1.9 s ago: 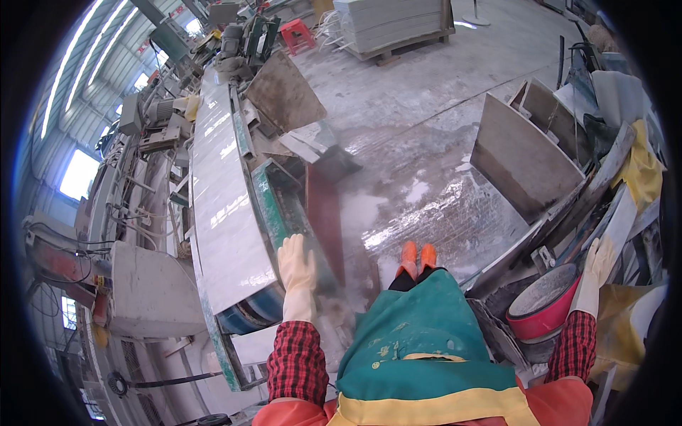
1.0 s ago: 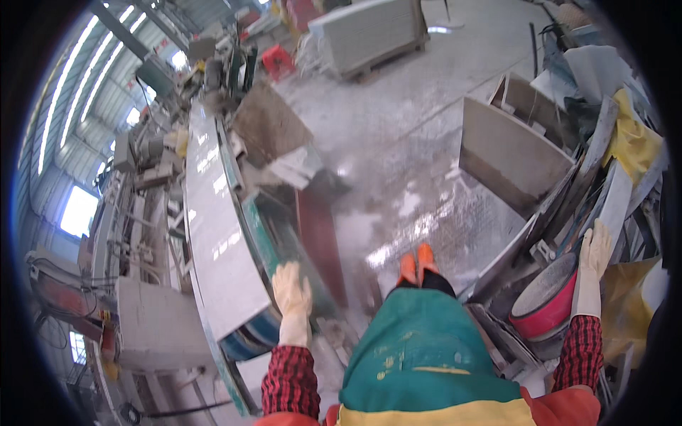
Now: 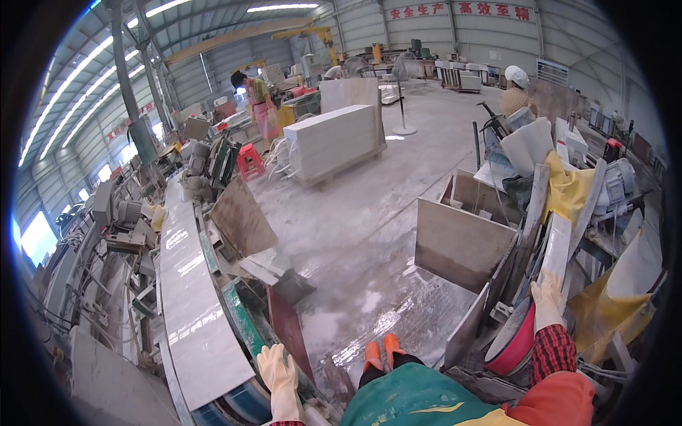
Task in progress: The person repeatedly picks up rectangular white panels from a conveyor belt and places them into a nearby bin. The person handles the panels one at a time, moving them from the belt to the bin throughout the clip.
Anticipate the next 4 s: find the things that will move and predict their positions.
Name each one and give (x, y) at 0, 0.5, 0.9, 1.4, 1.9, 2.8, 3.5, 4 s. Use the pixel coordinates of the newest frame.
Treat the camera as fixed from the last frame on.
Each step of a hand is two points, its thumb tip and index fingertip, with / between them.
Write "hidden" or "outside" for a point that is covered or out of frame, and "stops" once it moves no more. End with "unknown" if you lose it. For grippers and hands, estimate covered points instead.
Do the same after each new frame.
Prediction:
rectangular white stone panel: (555, 258) (552, 262) (561, 251) (335, 271) (226, 402) (228, 400) stops
left hand: (289, 358)/(283, 349) (292, 359)/(286, 350) (293, 357)/(286, 349) (277, 345)/(279, 335) (227, 414)/(222, 410) (228, 408)/(228, 406) (227, 416)/(207, 395) (222, 406)/(209, 381)
right hand: (534, 287)/(546, 269) (531, 300)/(554, 280) (560, 247)/(561, 248) (367, 300)/(354, 272) (289, 378)/(264, 364) (474, 291)/(473, 279) (533, 259)/(535, 246) (546, 269)/(551, 257)

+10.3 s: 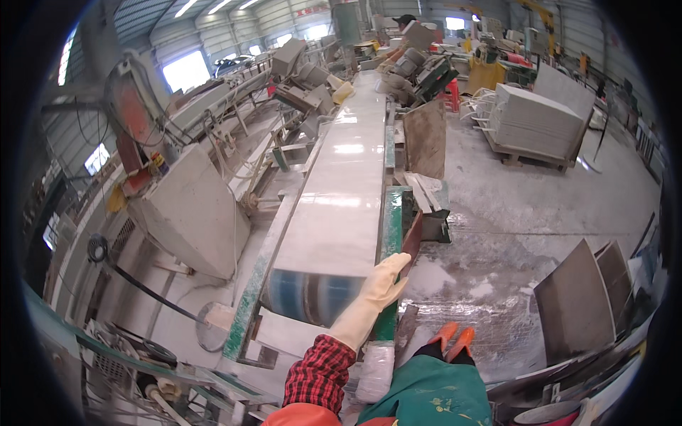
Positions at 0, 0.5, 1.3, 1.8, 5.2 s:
rectangular white stone panel: hidden hidden (332, 289) (325, 286) (320, 272)
left hand: (402, 276)/(406, 255) (356, 262)/(353, 253) (341, 298)/(341, 287) (318, 295)/(313, 296) (331, 268)/(331, 256)

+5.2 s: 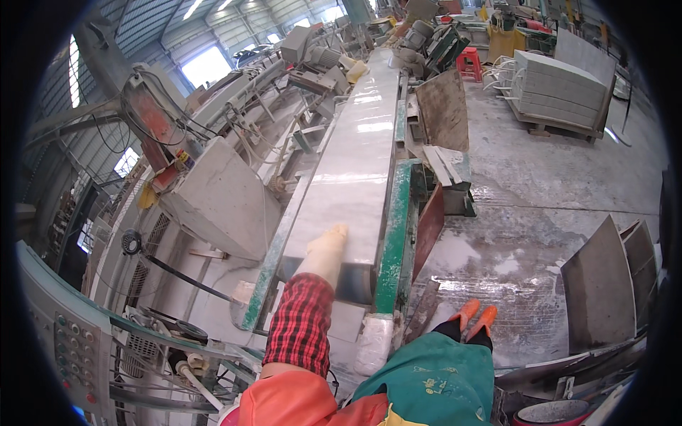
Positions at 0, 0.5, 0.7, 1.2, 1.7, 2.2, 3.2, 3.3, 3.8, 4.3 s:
rectangular white stone panel: (331, 247) (334, 246) (334, 245) (334, 243) (333, 241) (336, 239) (336, 232) stops
rectangular white stone panel: hidden hidden hidden hidden hidden hidden (595, 259) (525, 244) (325, 266) (330, 260)
left hand: (343, 243)/(345, 232) (341, 239)/(346, 229) (341, 239)/(347, 226) (343, 240)/(348, 225) (339, 252)/(346, 223) (340, 252)/(345, 222) (427, 251)/(435, 244) (432, 254)/(444, 248) (321, 270)/(321, 262) (324, 266)/(324, 263)

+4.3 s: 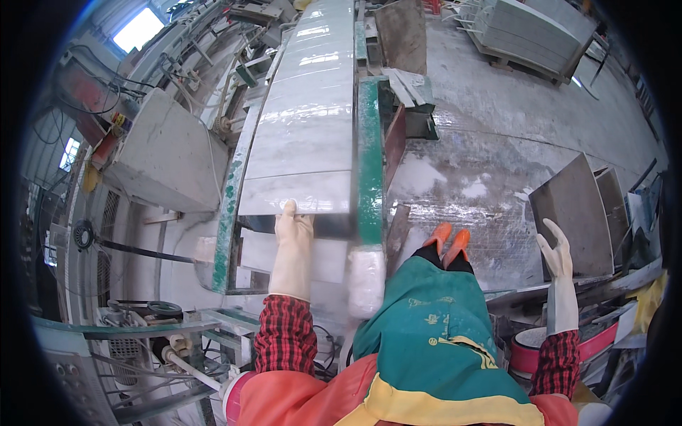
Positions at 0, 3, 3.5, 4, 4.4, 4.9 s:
rectangular white stone panel: (295, 194) (293, 185) (295, 183) (296, 181) stops
left hand: (288, 201)/(287, 199) (281, 203)/(285, 162) (283, 203)/(285, 160) (285, 202)/(285, 156) stops

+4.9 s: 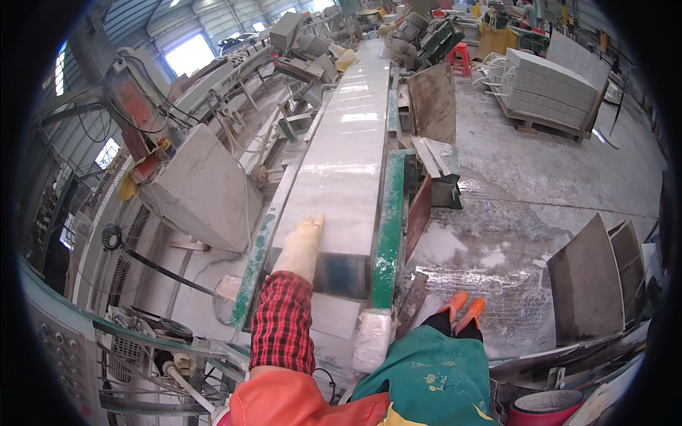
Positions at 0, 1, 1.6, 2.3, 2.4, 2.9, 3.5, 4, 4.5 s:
rectangular white stone panel: hidden (604, 394) (605, 392) (572, 333) (563, 319) (480, 229) (316, 262) (319, 253) (320, 253)
left hand: (310, 255)/(315, 215) (311, 249)/(316, 211) (312, 235)/(312, 214) (315, 246)/(308, 229) (319, 245)/(312, 229) (435, 257)/(442, 248) (305, 264)/(309, 261) (311, 257)/(313, 253) (314, 252)/(317, 252)

